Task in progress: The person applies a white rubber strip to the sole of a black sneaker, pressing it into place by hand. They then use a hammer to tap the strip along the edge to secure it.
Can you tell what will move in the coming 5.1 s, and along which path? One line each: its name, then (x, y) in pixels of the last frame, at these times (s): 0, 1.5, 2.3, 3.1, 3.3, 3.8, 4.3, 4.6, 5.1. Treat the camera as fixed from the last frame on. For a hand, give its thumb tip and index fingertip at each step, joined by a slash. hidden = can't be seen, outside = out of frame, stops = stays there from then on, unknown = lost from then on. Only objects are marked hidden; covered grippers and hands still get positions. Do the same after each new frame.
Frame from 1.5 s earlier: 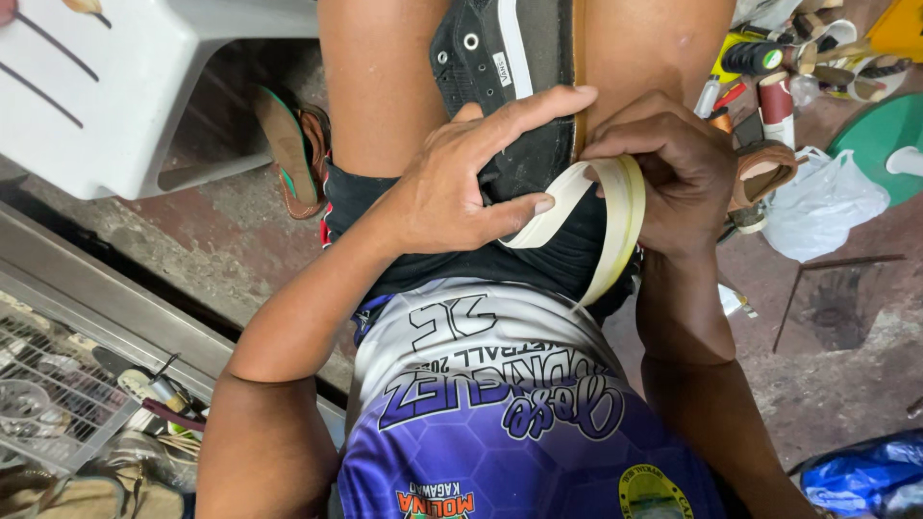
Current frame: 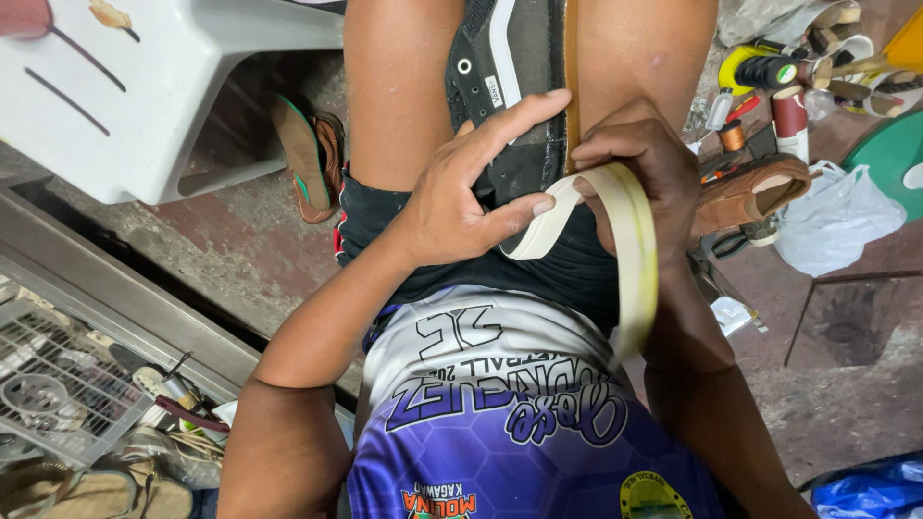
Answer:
black sneaker: (519, 84) (515, 90) (513, 82) (511, 89) (511, 89) (509, 90) (511, 98) stops
white rubber strip: (613, 176) (604, 129) (603, 117) (591, 105) (592, 108) (623, 121) (620, 115) (626, 117) (619, 115)
left hand: (539, 206)/(548, 103) (533, 204)/(540, 101) (534, 192)/(528, 89) (533, 195)/(518, 81) (537, 176)/(515, 79) (525, 194)/(499, 101) (523, 196)/(490, 106) (525, 195)/(495, 112) (521, 188)/(490, 116)
right hand: (566, 172)/(586, 154) (557, 158)/(579, 146) (556, 152)/(579, 148) (547, 141)/(579, 140) (554, 146)/(577, 133) (564, 161)/(584, 137) (550, 161)/(569, 138) (547, 158)/(563, 145) (542, 163)/(561, 146)

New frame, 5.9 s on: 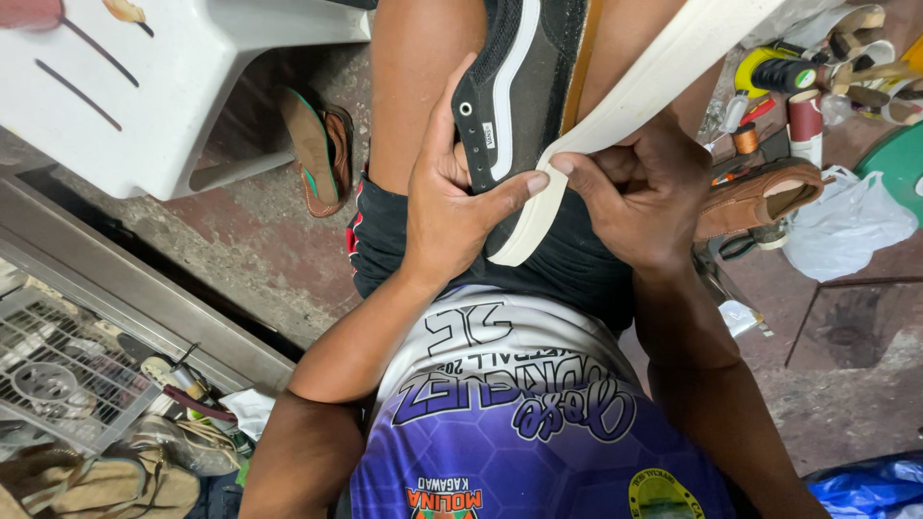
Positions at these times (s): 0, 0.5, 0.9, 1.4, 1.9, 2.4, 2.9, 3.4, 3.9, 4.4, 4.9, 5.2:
black sneaker: (522, 101) (523, 101) (524, 102) (517, 99) (516, 97) (529, 74) (518, 46) (488, 16) (483, 15) (480, 26) (482, 28) (494, 20)
white rubber strip: (623, 110) (621, 110) (596, 114) (597, 115) (587, 110) (600, 98) (567, 72) (527, 43) (530, 40) (515, 47) (485, 42) (471, 33)
left hand: (540, 179)/(472, 57) (544, 176)/(485, 67) (542, 176)/(500, 84) (538, 172)/(494, 84) (540, 166)/(507, 96) (554, 153)/(471, 29) (553, 85)/(549, 62) (517, 60)/(519, 38) (510, 18)/outside outside outside outside
right hand: (563, 151)/(590, 138) (565, 150)/(582, 145) (580, 152)/(601, 136) (566, 133)/(588, 128) (559, 127)/(586, 122) (589, 104)/(601, 105) (601, 127)/(645, 49) (557, 80)/(561, 86) (530, 151)/(552, 53) (502, 195)/(543, 59) (495, 231)/(532, 72) (478, 196)/(532, 81)

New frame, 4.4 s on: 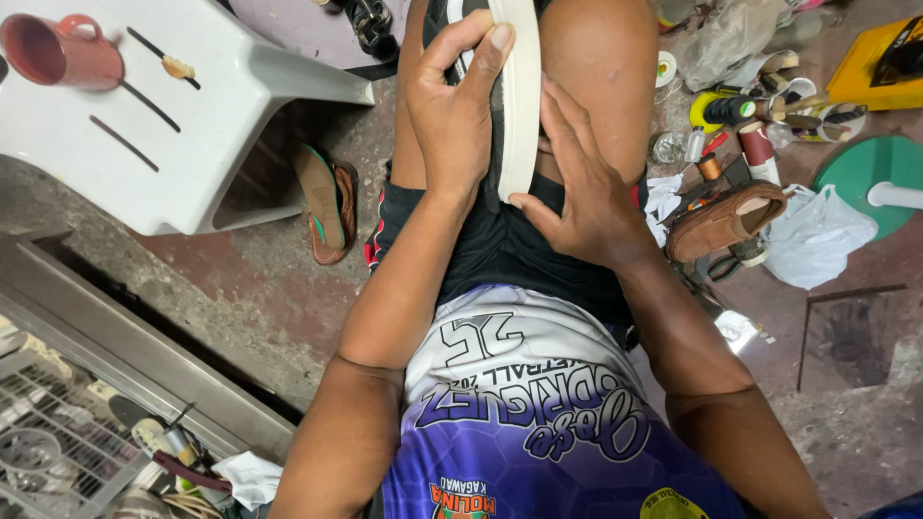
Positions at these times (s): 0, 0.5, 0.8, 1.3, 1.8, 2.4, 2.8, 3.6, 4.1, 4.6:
black sneaker: (493, 65) (496, 66) (505, 59) (498, 77) (493, 73) (546, 106) (546, 114) (539, 117) (538, 121) (538, 128)
white rubber strip: (521, 79) (495, 80) (484, 74) (467, 84) (514, 82) (603, 130) (599, 138) (582, 138) (583, 142) (581, 145)
left hand: (505, 36)/(505, 20) outside outside outside (494, 54)/(497, 24) (540, 132)/(502, 53) (549, 134)/(550, 115) (546, 142)/(549, 124) (556, 165)/(553, 133) (547, 146)/(547, 138)
right hand: (513, 200)/(545, 85) (509, 231)/(537, 93) (496, 196)/(537, 101) (500, 205)/(531, 136) (610, 131)/(661, 23) (597, 140)/(603, 117) (583, 150)/(601, 129) (569, 146)/(592, 132) (573, 167)/(601, 149) (571, 161)/(591, 137)

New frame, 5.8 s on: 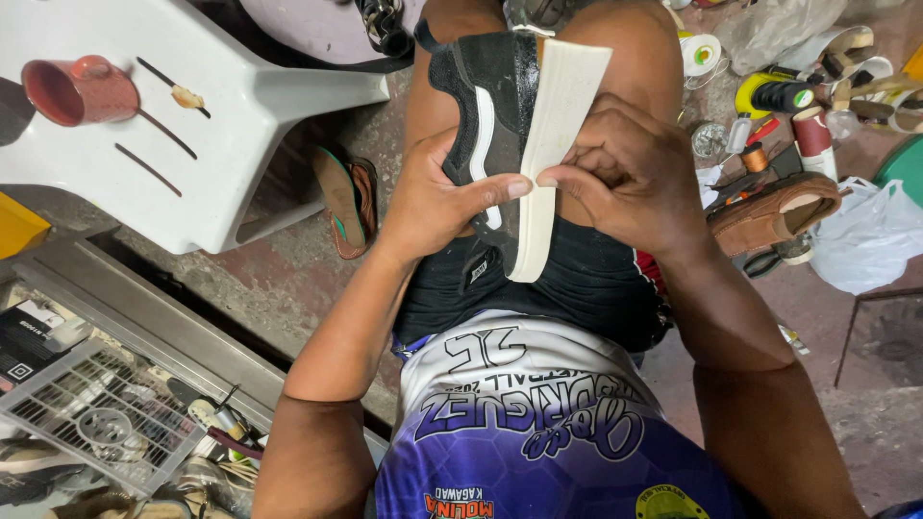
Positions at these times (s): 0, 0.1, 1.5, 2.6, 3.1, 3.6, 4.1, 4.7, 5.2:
black sneaker: (499, 151) (498, 147) (488, 139) (498, 133) (507, 136) (525, 178) (538, 195) (541, 212) (540, 219)
white rubber strip: (542, 166) (544, 161) (536, 141) (543, 134) (549, 144) (564, 205) (572, 232) (587, 242) (588, 242)
left hand: (523, 190)/(517, 161) (524, 187)/(517, 159) (518, 172)/(510, 155) (525, 147)/(507, 135) (531, 165)/(513, 143) (551, 215)/(491, 216) (557, 246)/(513, 232) (566, 265)/(564, 221) (564, 270)/(565, 227)
right hand: (542, 175)/(573, 154) (545, 173)/(574, 151) (539, 156)/(564, 122) (543, 125)/(574, 103) (559, 126)/(573, 109) (563, 209)/(600, 177) (570, 229)/(623, 211) (583, 251)/(619, 225) (584, 236)/(625, 232)

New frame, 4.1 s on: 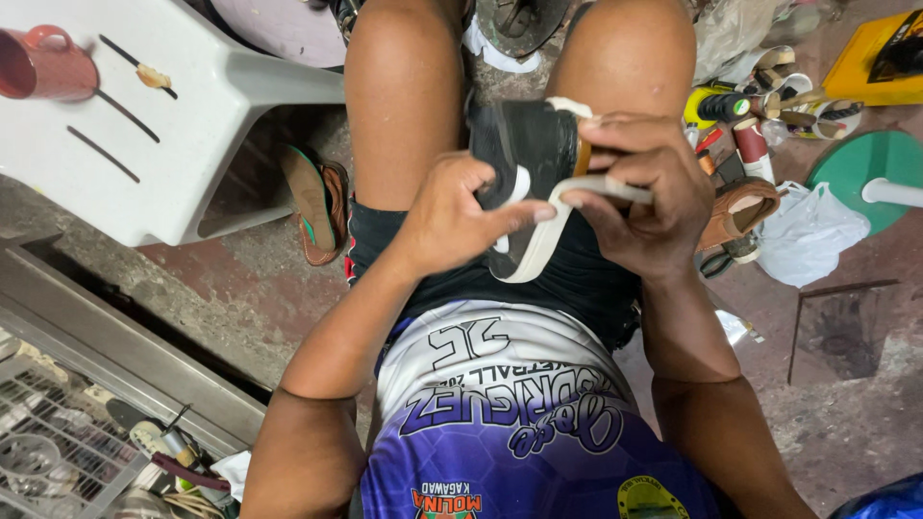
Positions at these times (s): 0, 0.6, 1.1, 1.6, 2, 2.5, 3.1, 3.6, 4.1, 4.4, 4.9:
black sneaker: (528, 166) (532, 179) (531, 185) (539, 187) (549, 181) (548, 175) (516, 140) (526, 136) (547, 137) stops
white rubber strip: (560, 199) (575, 205) (576, 204) (585, 207) (599, 210) (595, 197) (561, 149) (577, 183) (601, 175) (603, 182) (598, 176)
left hand: (545, 215)/(504, 205) (555, 230)/(552, 191) (555, 232)/(554, 193) (571, 248)/(558, 203) (556, 245)/(506, 207) (566, 232)/(561, 181) (537, 194)/(535, 159) (540, 208)/(539, 139) (565, 215)/(564, 146) (568, 213)/(575, 135) (554, 214)/(566, 144)
right hand: (558, 192)/(605, 174) (572, 209)/(603, 185) (572, 197)/(608, 193) (580, 222)/(630, 184) (596, 222)/(634, 194) (599, 195)/(632, 187) (566, 176)/(600, 131) (572, 186)/(605, 176) (584, 192)/(624, 162) (595, 192)/(619, 172) (589, 181)/(612, 166)

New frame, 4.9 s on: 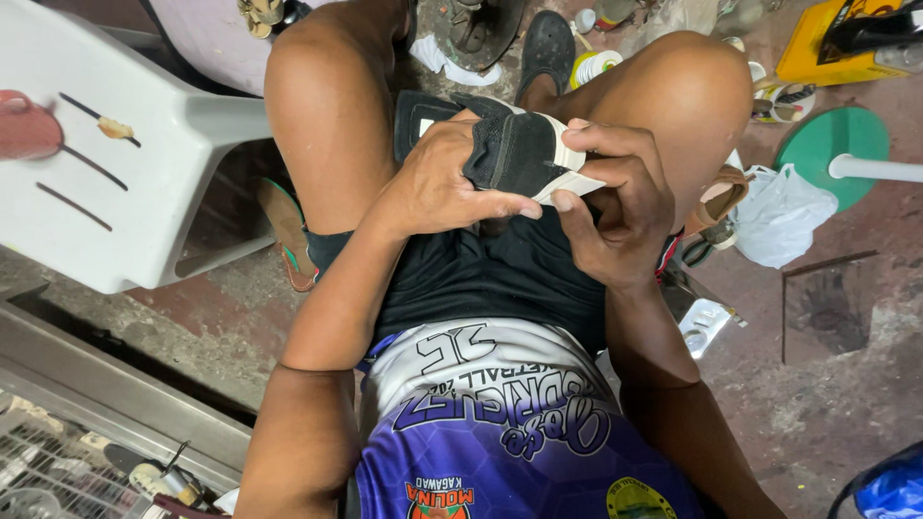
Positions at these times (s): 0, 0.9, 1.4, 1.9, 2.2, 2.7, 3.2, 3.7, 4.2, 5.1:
black sneaker: (516, 153) (519, 158) (514, 153) (447, 131) (435, 147) (445, 145) (422, 121) (446, 120) (364, 98) (292, 138)
white rubber strip: (565, 183) (564, 182) (566, 165) (483, 126) (479, 137) (486, 136) (461, 116) (481, 86) (394, 85) (260, 192)
left hand: (529, 222)/(533, 157) (533, 226)/(531, 160) (532, 211)/(527, 155) (470, 168)/(463, 108) (476, 190)/(467, 132) (471, 177)/(460, 123) (426, 120)/(421, 64) (484, 170)/(488, 102) (432, 177)/(352, 81) (309, 88)/(235, 33)
right hand: (556, 188)/(576, 173) (559, 184)/(577, 171) (562, 195)/(607, 138) (488, 187)/(534, 49) (496, 190)/(496, 80) (491, 204)/(489, 83) (498, 209)/(509, 86) (573, 210)/(530, 110) (824, 453)/(785, 361) (688, 256)/(689, 238)

